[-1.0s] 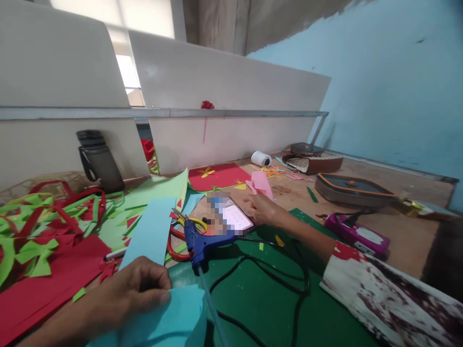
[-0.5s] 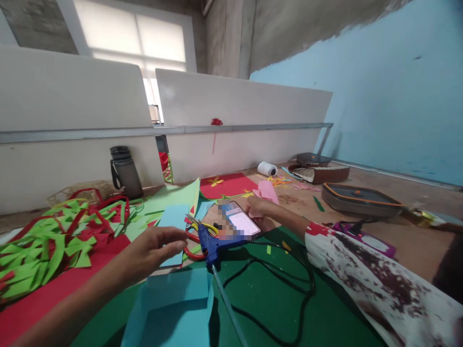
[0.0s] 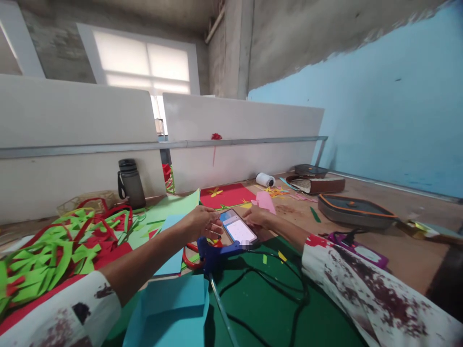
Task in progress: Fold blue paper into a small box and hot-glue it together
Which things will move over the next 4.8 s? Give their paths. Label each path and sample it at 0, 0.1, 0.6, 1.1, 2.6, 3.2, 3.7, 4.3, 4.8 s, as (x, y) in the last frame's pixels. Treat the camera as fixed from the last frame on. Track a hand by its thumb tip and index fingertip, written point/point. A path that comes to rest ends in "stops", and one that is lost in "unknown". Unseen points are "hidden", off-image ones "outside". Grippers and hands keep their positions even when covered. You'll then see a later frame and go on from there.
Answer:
smartphone: (237, 227) (237, 226) (217, 205) (168, 237) (169, 244) (169, 245) (172, 244) (165, 242) (160, 237)
left hand: (222, 213)/(222, 218) (222, 214)/(224, 218) (206, 206)/(217, 212) (154, 240)/(169, 227) (155, 251)/(178, 246) (155, 249)/(176, 237) (158, 251)/(179, 242) (153, 248)/(175, 238) (147, 242)/(169, 232)
right hand: (238, 211)/(239, 208) (239, 209)/(239, 206) (231, 195)/(231, 192) (181, 228)/(184, 230) (186, 233)/(190, 237) (185, 230)/(184, 233) (172, 260)/(175, 226) (179, 232)/(181, 215) (174, 246)/(167, 238)

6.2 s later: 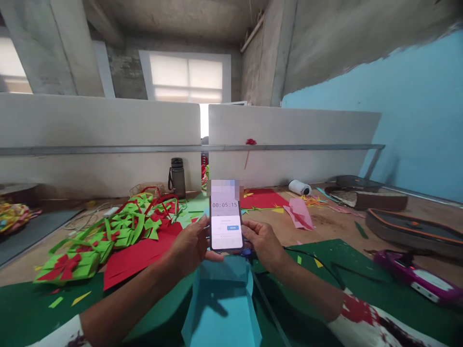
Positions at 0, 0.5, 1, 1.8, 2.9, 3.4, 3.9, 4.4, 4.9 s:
smartphone: (226, 218) (229, 217) (246, 204) (258, 199) (263, 217) stops
left hand: (211, 218)/(226, 218) (211, 217)/(226, 217) (207, 217)/(213, 216) (212, 221)/(211, 220) (213, 223)/(213, 221) (212, 224)/(212, 222) stops
right hand: (236, 226)/(229, 222) (240, 225)/(233, 221) (255, 212)/(249, 210) (266, 205)/(262, 206) (269, 213)/(268, 213) (269, 213)/(268, 213) unknown

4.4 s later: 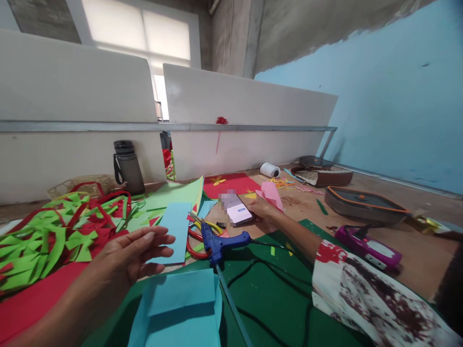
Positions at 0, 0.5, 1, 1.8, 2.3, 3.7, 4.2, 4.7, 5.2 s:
folded blue paper box: (178, 309) (178, 309) (170, 334) outside outside outside outside outside outside
left hand: (163, 235)/(169, 231) (160, 235)/(165, 232) (144, 282)/(153, 267) (140, 267)/(165, 270) unknown
right hand: (242, 208)/(243, 208) (244, 207)/(245, 204) (189, 309)/(189, 288) (195, 278)/(194, 285) (201, 279)/(200, 290) (171, 291)/(174, 301) (179, 278)/(179, 288) (177, 309)/(190, 316) (169, 327)/(171, 343)

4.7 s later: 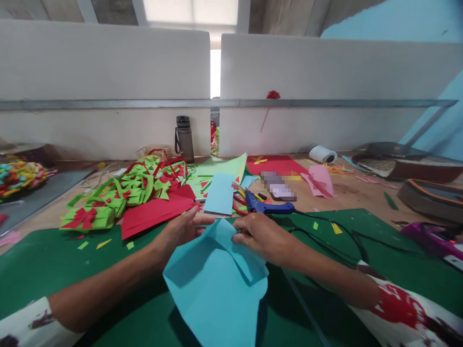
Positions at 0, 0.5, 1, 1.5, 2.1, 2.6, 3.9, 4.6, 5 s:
folded blue paper box: (218, 281) (223, 307) (234, 308) (233, 321) (233, 313) (226, 314) (212, 297) (215, 299) (221, 301)
left hand: (204, 210)/(223, 224) (203, 255)/(217, 252) (194, 250)/(210, 259) (199, 255)/(208, 263) (202, 251)/(203, 252) (196, 250)/(199, 253) (200, 242)/(197, 245) (206, 246)/(200, 245) (202, 243)/(201, 249)
right hand: (236, 239)/(246, 244) (231, 246)/(232, 254) (233, 252)/(229, 259) (227, 252)/(228, 264) (244, 285)/(207, 235) (246, 270)/(224, 252) (232, 236)/(225, 234) (234, 247)/(226, 237) (236, 246)/(227, 252)

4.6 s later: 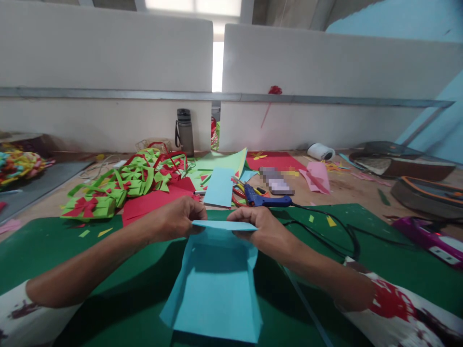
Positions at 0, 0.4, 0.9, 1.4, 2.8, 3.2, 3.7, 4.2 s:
folded blue paper box: (216, 281) (221, 284) (222, 283) (229, 279) (229, 286) (220, 293) (217, 284) (222, 283)
left hand: (207, 234)/(201, 233) (203, 232)/(202, 237) (206, 236)/(214, 230) (206, 232)/(211, 233) (210, 235)/(210, 232) (198, 254)/(194, 251) (198, 254)/(200, 251) (205, 257)/(204, 251)
right hand: (234, 235)/(226, 226) (236, 234)/(227, 240) (241, 237)/(232, 242) (237, 230)/(235, 239) (237, 232)/(224, 236) (235, 250)/(242, 251) (235, 246)/(233, 236) (244, 311)/(240, 316)

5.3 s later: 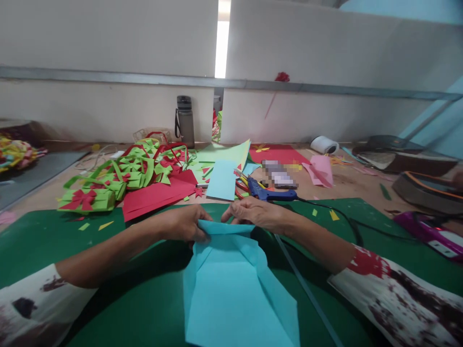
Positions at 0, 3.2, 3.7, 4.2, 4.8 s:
folded blue paper box: (231, 287) (205, 277) (205, 275) (206, 273) (210, 267)
right hand: (226, 204)/(222, 224) (236, 247)/(241, 255) (227, 248)/(231, 248) (230, 248)/(229, 251) (237, 243)/(245, 250)

